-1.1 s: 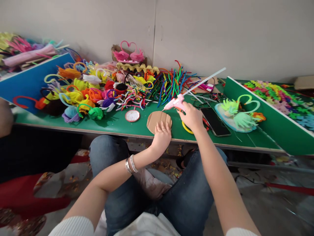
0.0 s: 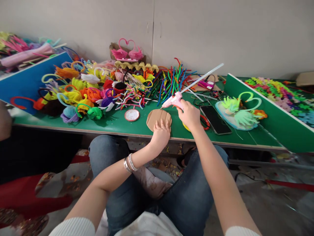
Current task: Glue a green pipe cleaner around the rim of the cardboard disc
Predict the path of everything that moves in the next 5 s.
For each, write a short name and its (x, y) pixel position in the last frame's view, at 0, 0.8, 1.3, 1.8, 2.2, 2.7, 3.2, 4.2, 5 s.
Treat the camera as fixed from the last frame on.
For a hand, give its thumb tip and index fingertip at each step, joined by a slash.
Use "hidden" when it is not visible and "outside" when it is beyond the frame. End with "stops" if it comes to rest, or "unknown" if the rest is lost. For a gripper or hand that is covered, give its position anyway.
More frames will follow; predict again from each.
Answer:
pink hot glue gun: (175, 100) (181, 102) (184, 102) (181, 102) (183, 103) (186, 104) (183, 103) stops
right hand: (179, 108)/(179, 103) (187, 109)/(186, 105) (186, 111)/(189, 104) (185, 111)/(186, 106) (189, 112)/(188, 106) (191, 112)/(190, 107) (187, 112)/(188, 105) stops

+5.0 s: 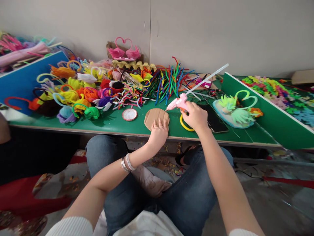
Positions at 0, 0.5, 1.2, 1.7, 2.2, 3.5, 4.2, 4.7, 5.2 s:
pink hot glue gun: (180, 102) (184, 103) (186, 104) (186, 104) (188, 106) (198, 96) (187, 102) (176, 100) (176, 100)
left hand: (164, 128)/(165, 120) (164, 129)/(165, 120) (164, 129)/(165, 120) (164, 129)/(165, 120) (163, 129)/(165, 121) (163, 131)/(162, 123) (160, 133)/(160, 129) (156, 133)/(154, 130) (157, 130)/(157, 126)
right hand: (183, 111)/(185, 104) (187, 112)/(187, 104) (189, 114)/(190, 105) (190, 113)/(189, 106) (191, 114)/(190, 106) (193, 101)/(199, 104) (188, 105)/(195, 106) (198, 100)/(205, 98) (188, 100)/(187, 105)

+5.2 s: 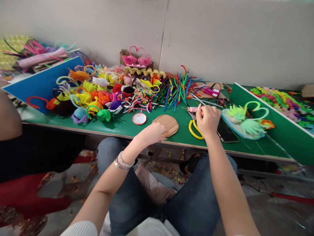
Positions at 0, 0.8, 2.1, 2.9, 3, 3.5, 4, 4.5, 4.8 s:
green pipe cleaner swan: hidden (99, 119) (102, 116) (150, 132) (158, 131) (189, 108) (187, 110) (188, 109) (185, 111)
blue and purple pipe cleaner swan: (80, 115) (80, 115) (80, 115) (80, 115) (80, 115) (82, 114) (73, 102) (160, 106) (160, 108)
left hand: (167, 137)/(166, 132) (102, 127)/(96, 115) (92, 123)/(95, 111) (143, 142)/(145, 125) (153, 143)/(155, 124) (92, 118)/(77, 109) (106, 107)/(111, 106) (159, 115)/(161, 99) (159, 114)/(161, 104)
right hand: (199, 109)/(197, 113) (195, 110)/(195, 114) (194, 111)/(193, 115) (153, 148)/(152, 121) (155, 141)/(153, 122) (186, 114)/(192, 104) (183, 116)/(189, 105) (187, 114)/(190, 104) (184, 116)/(187, 107)

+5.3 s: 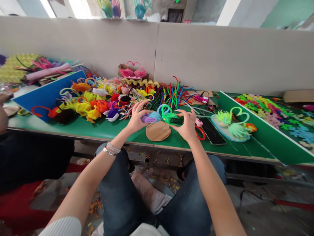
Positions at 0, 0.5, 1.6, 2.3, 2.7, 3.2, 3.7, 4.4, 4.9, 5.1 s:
green pipe cleaner swan: (171, 117) (169, 118) (172, 117) (113, 131) (114, 126) (113, 117) (117, 121) (118, 128) stops
blue and purple pipe cleaner swan: (151, 117) (151, 116) (150, 115) (98, 127) (98, 125) (100, 128) (98, 128) (95, 128) stops
left hand: (153, 121)/(152, 112) (152, 120)/(152, 111) (150, 121)/(150, 111) (100, 132)/(99, 123) (99, 126)/(102, 115) (107, 114)/(114, 110) (103, 111)/(105, 116) (104, 110)/(102, 116) unknown
right hand: (171, 122)/(176, 111) (169, 123)/(176, 111) (168, 123)/(176, 109) (114, 137)/(113, 128) (109, 129)/(117, 115) (110, 117)/(114, 110) (113, 121)/(121, 106) (111, 113)/(116, 115) (115, 112)/(117, 108) (114, 113)/(115, 108)

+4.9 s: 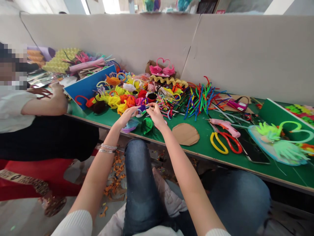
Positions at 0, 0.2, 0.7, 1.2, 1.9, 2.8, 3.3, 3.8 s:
right hand: (147, 110)/(149, 106) (147, 111)/(147, 106) (145, 109)/(148, 105) (142, 128)/(146, 110) (144, 127)/(143, 118) (144, 104)/(149, 111) (143, 103)/(147, 111) (146, 105)/(149, 110)

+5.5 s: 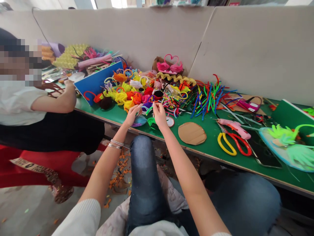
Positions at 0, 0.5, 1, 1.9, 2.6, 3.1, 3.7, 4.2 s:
green pipe cleaner swan: (152, 122) (153, 120) (155, 119) (153, 122) (154, 122) (152, 123) (155, 124) (159, 122)
blue and purple pipe cleaner swan: hidden (140, 121) (139, 120) (137, 121) (136, 121) (137, 121) (134, 120) (131, 115)

